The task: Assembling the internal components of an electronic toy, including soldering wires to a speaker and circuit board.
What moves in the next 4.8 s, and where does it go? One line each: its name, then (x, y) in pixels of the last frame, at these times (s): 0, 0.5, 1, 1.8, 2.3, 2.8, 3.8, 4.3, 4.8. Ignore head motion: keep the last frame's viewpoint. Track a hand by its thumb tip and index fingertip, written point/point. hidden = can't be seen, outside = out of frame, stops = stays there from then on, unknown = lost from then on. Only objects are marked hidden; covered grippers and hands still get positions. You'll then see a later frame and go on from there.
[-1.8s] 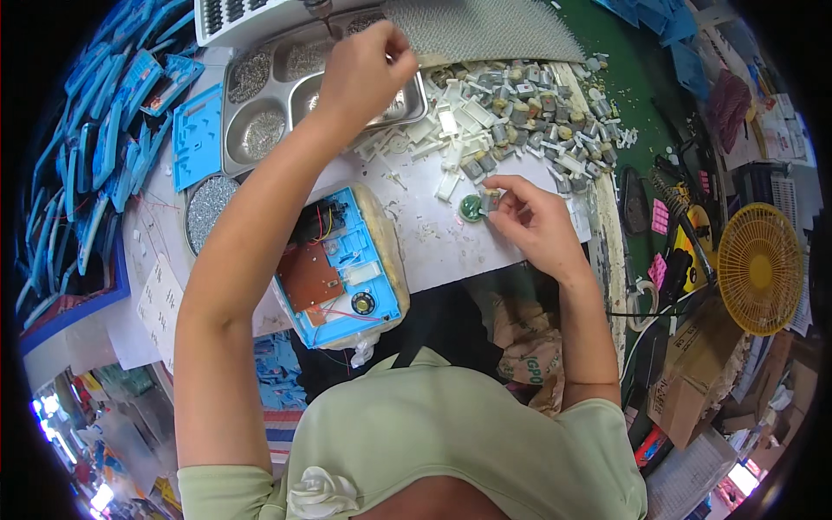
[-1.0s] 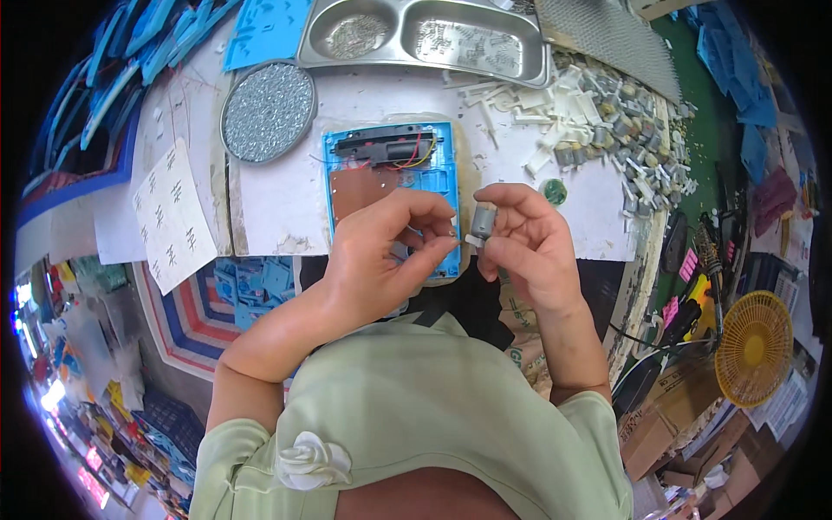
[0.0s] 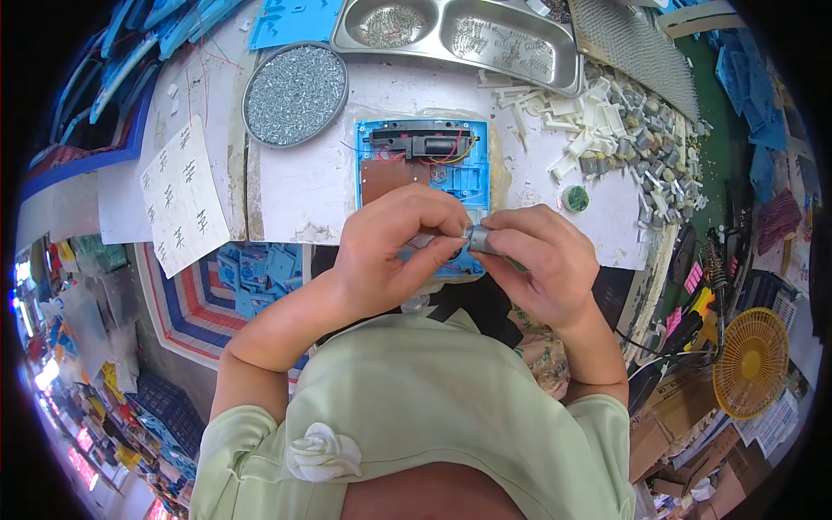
small silver motor with white attachment: (482, 239) (533, 210) (486, 177) (471, 179) hidden hidden hidden hidden hidden
thin yellow wire: (458, 156) (458, 156) (408, 176) (408, 176) (405, 177) (414, 190) (436, 167) (431, 173) (405, 163)
left hand: (454, 249)/(456, 227) (416, 181)/(417, 151) (398, 212)/(415, 199) (406, 215)/(412, 201) (408, 219)/(414, 205) (396, 211)/(397, 197) (353, 144)/(343, 109) (414, 183)/(420, 167) (398, 172)/(402, 157)
right hand: (480, 250)/(491, 235) (524, 221)/(542, 200) (488, 188)/(497, 161) (478, 193)/(485, 166) (452, 163)/(454, 147) (445, 188)/(435, 173) (457, 181)/(458, 172) (450, 187)/(450, 179) (457, 189)/(461, 182)

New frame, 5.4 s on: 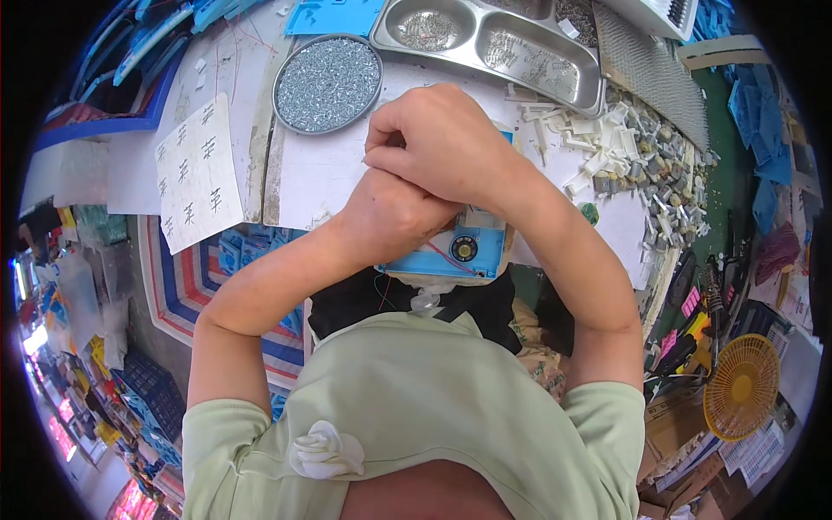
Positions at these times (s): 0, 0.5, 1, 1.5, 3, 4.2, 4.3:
left hand: (445, 211)/(462, 197) (467, 190)/(470, 180) (463, 190)/(478, 180) (460, 198)/(476, 188) (460, 195)/(476, 182) (466, 204)/(483, 195) (466, 204)/(484, 195)
right hand: (377, 152)/(381, 146) (694, 338)/(690, 332) (703, 393)/(703, 383) (553, 268)/(577, 255) (551, 268)/(574, 257) (545, 279)/(566, 268) (544, 278)/(565, 268)

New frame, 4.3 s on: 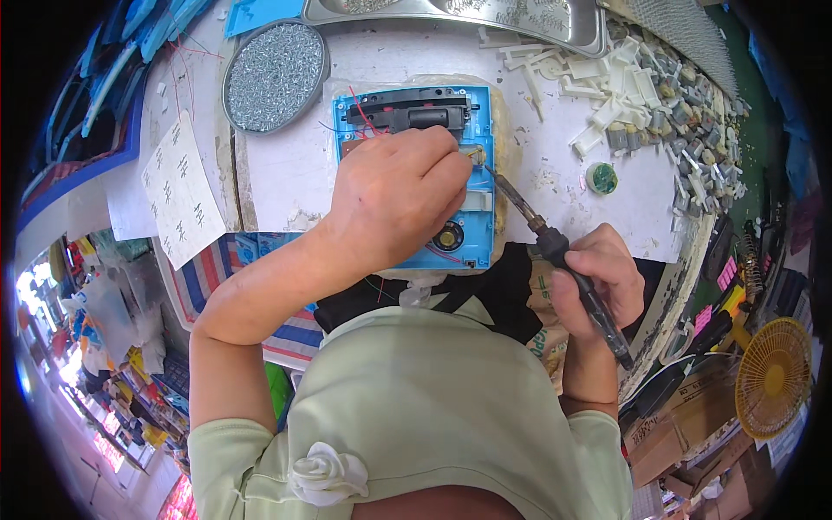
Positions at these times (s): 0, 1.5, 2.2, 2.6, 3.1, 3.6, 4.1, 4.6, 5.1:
black soldering iron: (567, 261) (557, 267) (572, 264) (571, 263) (593, 256) (598, 250) (594, 239) (589, 239) (495, 98)
thin red wire: (360, 112) (360, 112) (360, 112) (360, 112) (375, 137) (373, 140) (369, 137) (382, 137) (421, 133)
left hand: (447, 180)/(462, 169) (454, 174)/(458, 168) (452, 172)/(461, 164) (447, 174)/(459, 163) (369, 161)/(376, 111) (341, 144)/(341, 121) (331, 148)/(329, 130) (365, 154)/(361, 142) (403, 154)/(404, 141)
right hand: (547, 264)/(571, 252) (538, 267)/(558, 260) (551, 264)/(574, 258) (554, 264)/(577, 254) (572, 255)/(597, 248) (576, 251)/(606, 243) (575, 240)/(603, 229) (568, 238)/(596, 231) (452, 162)/(476, 78)

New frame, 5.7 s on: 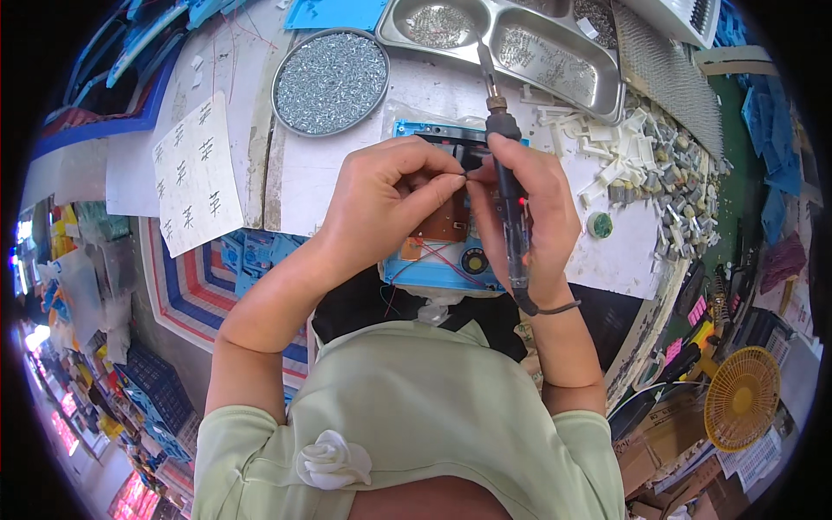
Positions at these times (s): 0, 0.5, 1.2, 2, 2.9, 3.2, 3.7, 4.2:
black soldering iron: (506, 153) (515, 151) (512, 146) (543, 271) (534, 263) (542, 268) (548, 261) (542, 251)
right hand: (487, 190)/(490, 140) (483, 187)/(509, 134) (483, 181)/(500, 132) (517, 265)/(542, 253) (510, 256)/(526, 248) (519, 262)/(537, 253) (524, 258)/(541, 246) (520, 250)/(535, 235)

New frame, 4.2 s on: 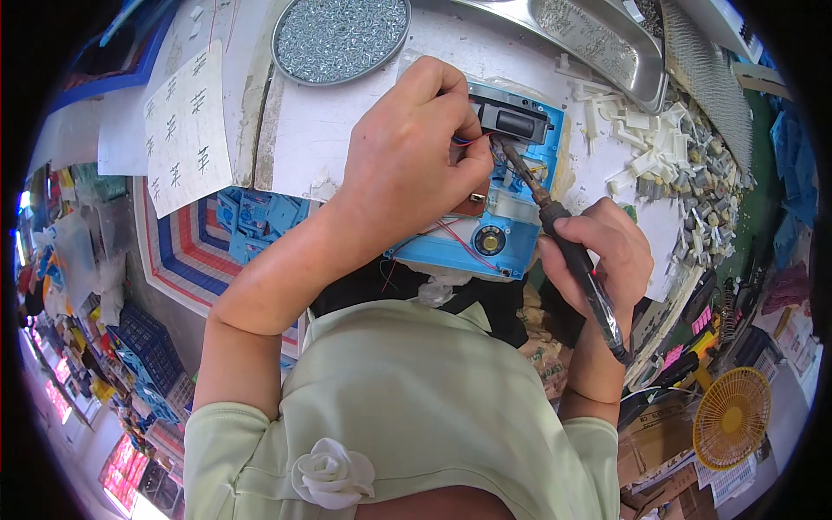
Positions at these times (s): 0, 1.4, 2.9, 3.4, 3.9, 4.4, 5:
black soldering iron: (568, 239) (589, 259) (563, 167) (609, 232) (601, 291) (588, 276) (616, 290)
left hand: (472, 143)/(464, 132) (476, 143)/(463, 136) (492, 193)/(488, 186) (490, 200)/(498, 190) (474, 216)/(481, 211) stops
right hand: (542, 234)/(564, 220) (559, 247)/(587, 238) (523, 194)/(557, 146) (549, 243)/(599, 216) (588, 300)/(599, 271) (573, 282)/(578, 255) (602, 297)/(613, 267)

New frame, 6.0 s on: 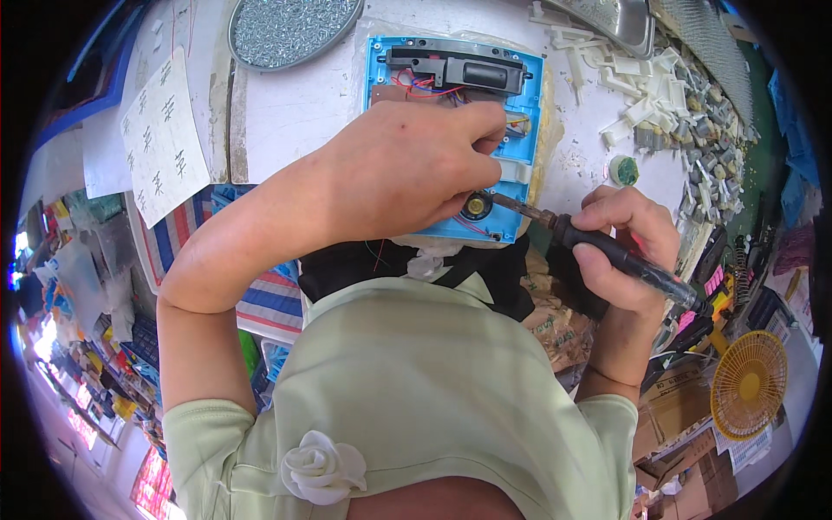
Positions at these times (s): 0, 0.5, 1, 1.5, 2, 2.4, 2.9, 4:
black soldering iron: (589, 239) (584, 238) (701, 330) (727, 358) hidden hidden hidden hidden
left hand: (449, 188)/(460, 179) (452, 187)/(462, 178) (445, 186)/(459, 175) (426, 182)/(459, 165) (431, 166)/(449, 143) (454, 156)/(480, 137) (477, 157)/(507, 122) (456, 118)/(474, 105)
right hand: (576, 252)/(582, 219) (573, 246)/(579, 215) (704, 335)/(714, 315) (734, 325)/(734, 325) (549, 138)/(561, 136) (515, 126)/(545, 135) (532, 127)/(552, 127) (766, 153)/(770, 159)

